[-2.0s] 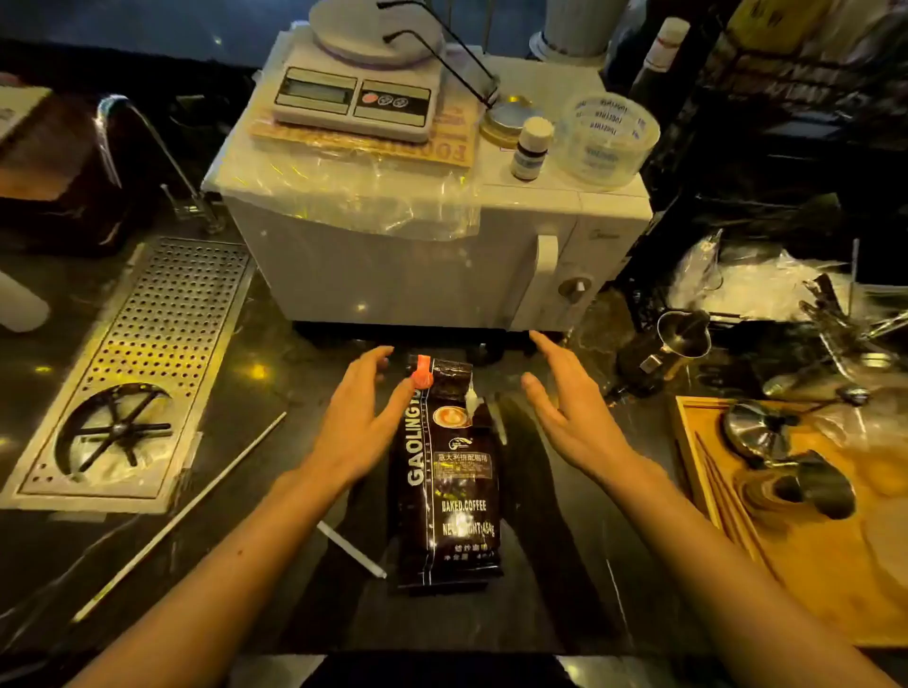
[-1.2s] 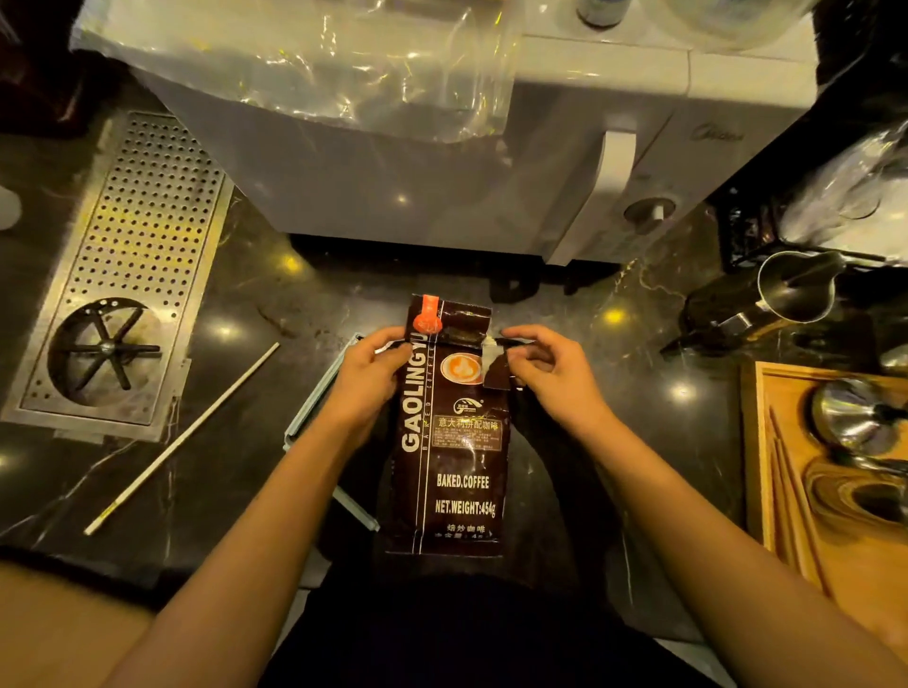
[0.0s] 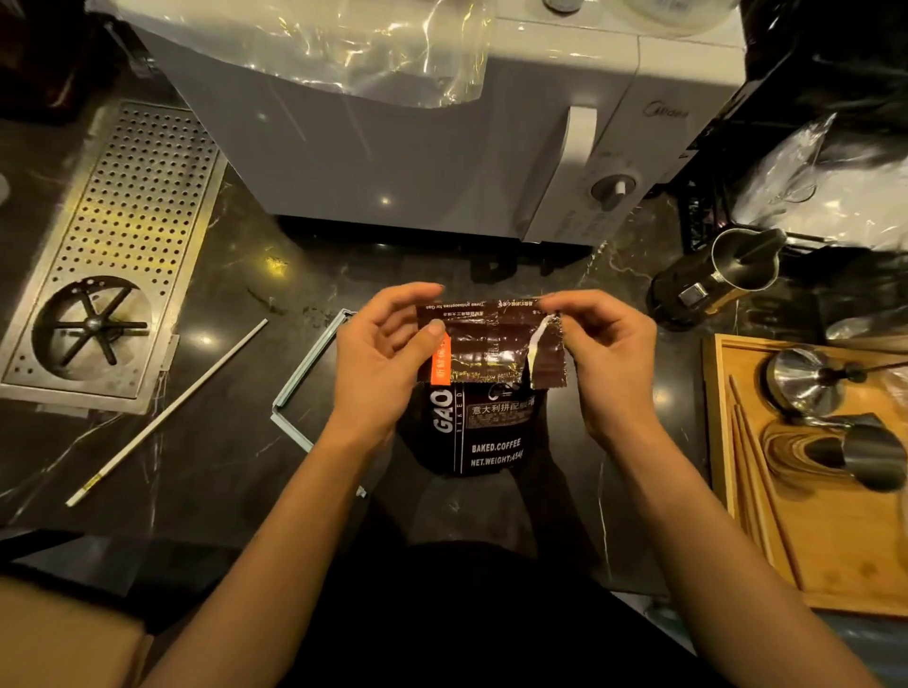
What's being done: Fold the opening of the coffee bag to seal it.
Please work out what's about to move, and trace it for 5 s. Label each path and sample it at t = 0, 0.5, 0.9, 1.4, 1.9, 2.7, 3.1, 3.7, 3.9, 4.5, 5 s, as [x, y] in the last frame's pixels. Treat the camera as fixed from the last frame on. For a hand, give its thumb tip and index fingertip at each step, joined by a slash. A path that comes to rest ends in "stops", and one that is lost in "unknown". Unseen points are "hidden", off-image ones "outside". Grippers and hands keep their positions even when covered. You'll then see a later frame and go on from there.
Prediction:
dark brown coffee bag: [482, 386] [491, 417] [490, 435] [492, 475] [492, 474] [500, 469] [495, 449] stops
left hand: [438, 325]/[437, 288] [493, 355]/[491, 343] [493, 369]/[491, 359] [491, 384]/[493, 387] [487, 354]/[493, 355] [495, 364]/[483, 358] [481, 325]/[483, 326] [460, 319]/[481, 326] [453, 319]/[480, 327] [437, 314]/[474, 337] [488, 337]/[490, 336]
right hand: [547, 321]/[539, 302] [534, 347]/[539, 330] [515, 361]/[516, 358] [513, 383]/[513, 386] [507, 355]/[504, 354] [501, 351]/[511, 363] [509, 317]/[511, 331] [534, 315]/[512, 327] [539, 315]/[511, 329] [547, 312]/[511, 332] [532, 325]/[522, 317]

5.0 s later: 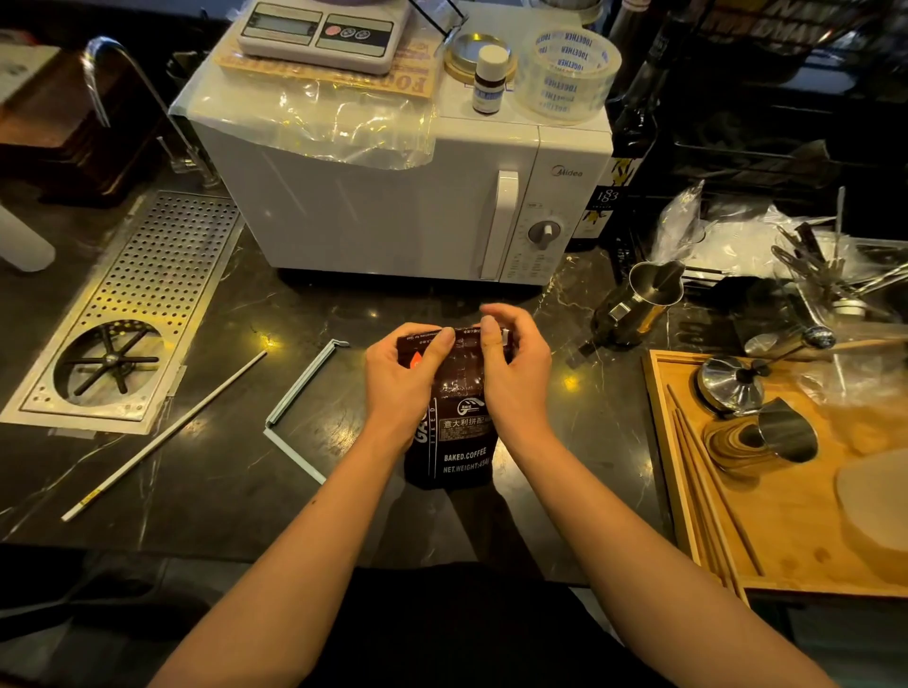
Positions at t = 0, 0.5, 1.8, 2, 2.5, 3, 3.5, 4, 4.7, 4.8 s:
dark brown coffee bag: [454, 407] [452, 405] [452, 402] [452, 402] [450, 401] [454, 404] [453, 412] [429, 411] [177, 446] [147, 463]
left hand: [449, 332]/[451, 334] [450, 328]/[453, 327] [424, 315]/[443, 322] [421, 317]/[443, 325] [428, 342]/[435, 332] [427, 345]/[434, 337] [427, 370]/[429, 351] [393, 391]/[390, 366] [101, 461]/[78, 431] [73, 477]/[47, 449]
right hand: [482, 321]/[475, 315] [464, 324]/[460, 327] [495, 316]/[475, 321] [496, 316]/[476, 322] [495, 315]/[481, 315] [485, 344]/[489, 351] [480, 358]/[486, 358] [498, 351]/[466, 352] [299, 436]/[309, 397] [277, 447]/[285, 399]

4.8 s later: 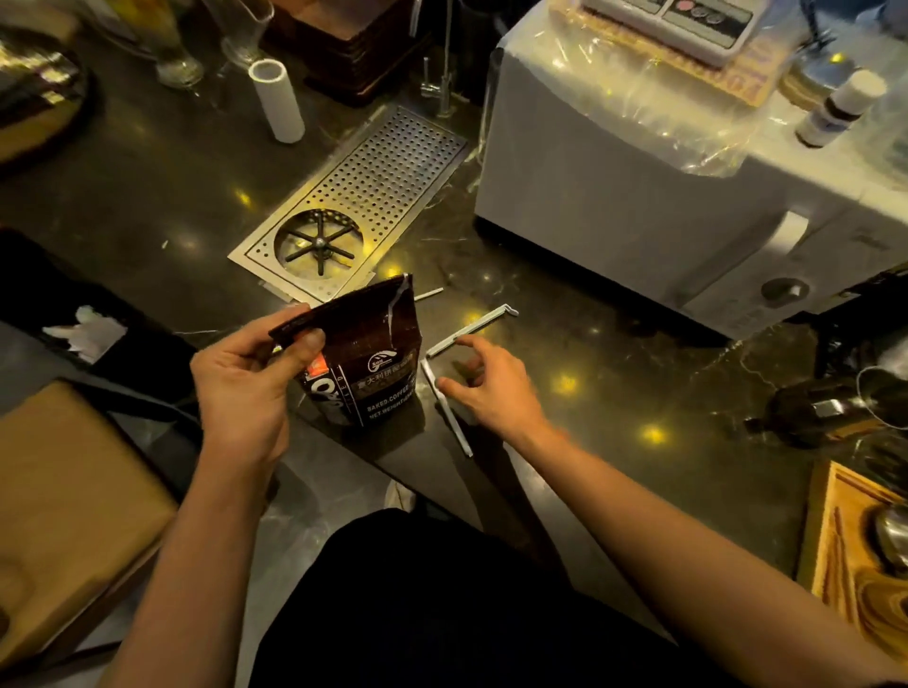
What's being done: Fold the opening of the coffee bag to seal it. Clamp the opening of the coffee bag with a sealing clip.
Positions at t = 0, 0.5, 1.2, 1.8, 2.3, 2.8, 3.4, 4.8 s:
dark brown coffee bag: [362, 352] [323, 364] [455, 362] [639, 408] [649, 418] stops
light blue sealing clip: [438, 350] [448, 348] [594, 339] [714, 401] [693, 391] [662, 378] [658, 376] [666, 363]
left hand: [316, 339]/[298, 306] [283, 349]/[268, 316] [427, 334]/[427, 305] [629, 366]/[642, 345] [638, 374]/[651, 357] [643, 370]/[656, 355] [643, 367]/[658, 354] [636, 356]/[640, 322]
right hand: [436, 381]/[452, 342] [422, 369]/[433, 356] [628, 323]/[633, 302] [768, 418]/[770, 397] [736, 408]/[737, 387] [728, 390]/[728, 375] [718, 387]/[726, 371] [712, 378]/[721, 374]

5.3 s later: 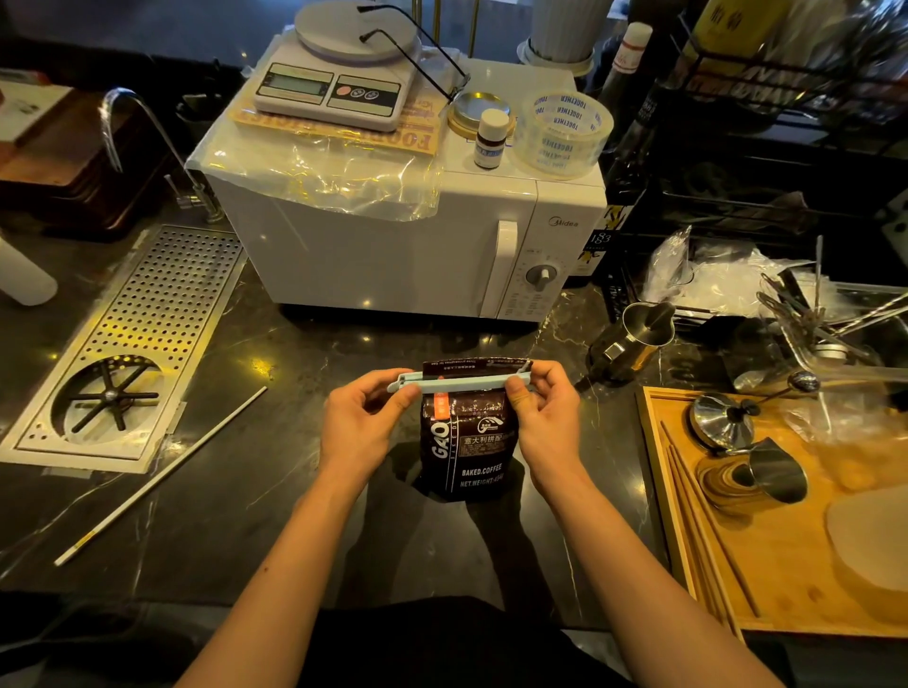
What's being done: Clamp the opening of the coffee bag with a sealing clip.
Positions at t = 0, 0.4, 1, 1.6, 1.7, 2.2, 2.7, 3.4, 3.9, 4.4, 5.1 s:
left hand: [415, 388]/[415, 370] [414, 385]/[415, 372] [414, 382]/[415, 379] [441, 387]/[432, 376] [441, 387]/[431, 383] [446, 393]/[440, 375] [458, 399]/[453, 375] [451, 397]/[442, 373] [443, 393]/[432, 371] [425, 393]/[427, 375] [446, 382]/[450, 372]
right hand: [509, 376]/[513, 370] [508, 374]/[514, 368] [509, 374]/[515, 368] [510, 381]/[516, 373] [510, 382]/[517, 374] [509, 386]/[517, 376] [470, 399]/[460, 371] [482, 394]/[480, 367] [505, 388]/[506, 363] [507, 391]/[517, 368] [506, 395]/[508, 376]

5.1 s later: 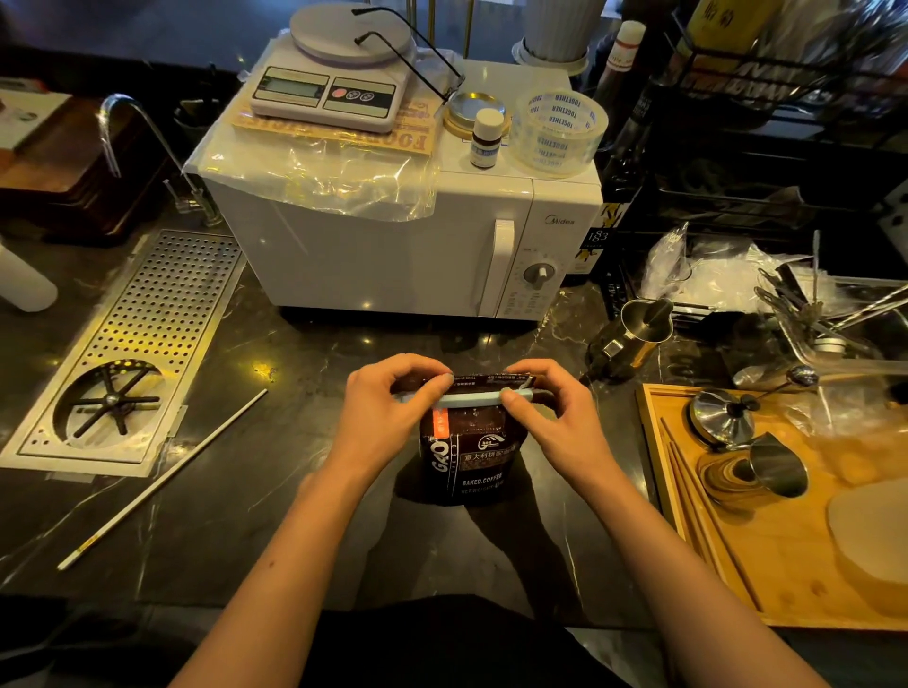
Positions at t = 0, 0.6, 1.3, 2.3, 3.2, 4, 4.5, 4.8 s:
dark brown coffee bag: [471, 438] [471, 440] [472, 434] [472, 439] [472, 436] [469, 420] [467, 410] [464, 399]
light blue sealing clip: [464, 399] [470, 402] [470, 399] [466, 403] [465, 398] [461, 373] [458, 353] [455, 339]
left hand: [445, 380]/[449, 371] [464, 387]/[462, 376] [464, 379]/[464, 374] [445, 384]/[444, 382] [426, 385]/[428, 380] [457, 464]/[426, 390] [453, 444]/[421, 370] [459, 457]/[420, 358]
right hand: [505, 393]/[506, 374] [486, 379]/[483, 377] [493, 377]/[491, 379] [499, 378]/[505, 381] [519, 377]/[517, 375] [480, 453]/[525, 367] [479, 455]/[512, 372] [478, 451]/[507, 364]

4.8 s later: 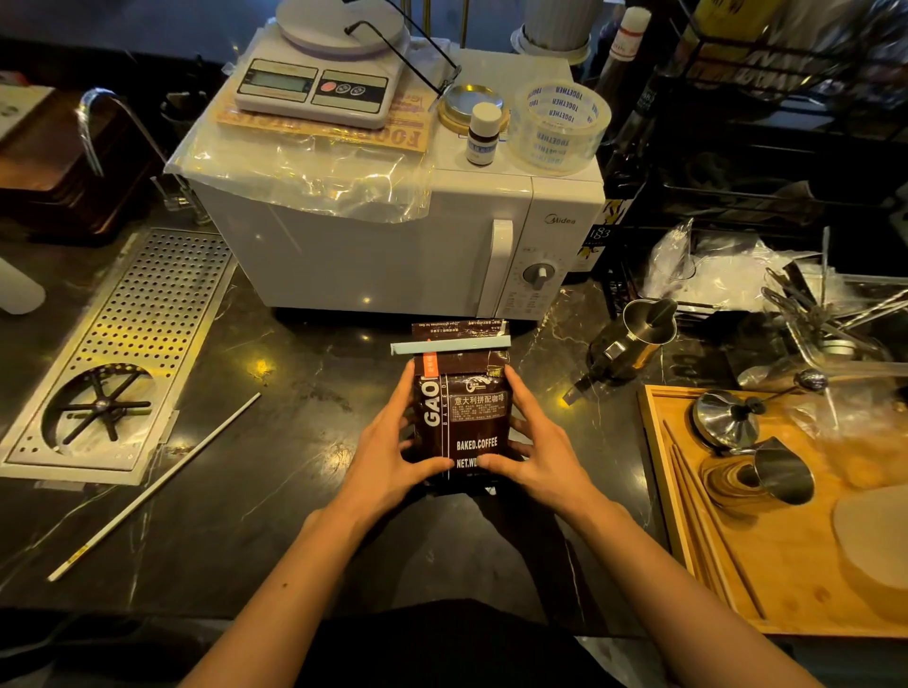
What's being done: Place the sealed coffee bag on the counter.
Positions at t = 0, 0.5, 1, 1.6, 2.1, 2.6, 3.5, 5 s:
dark brown coffee bag: [461, 406] [461, 398] [518, 394] outside hidden hidden hidden hidden
light blue sealing clip: [451, 343] [453, 337] [529, 328] outside hidden hidden hidden hidden
left hand: [456, 465]/[415, 364] [451, 458]/[414, 356] [486, 469]/[470, 340] outside unknown
right hand: [475, 459]/[505, 369] [472, 456]/[507, 366] [505, 468]/[590, 378] outside unknown

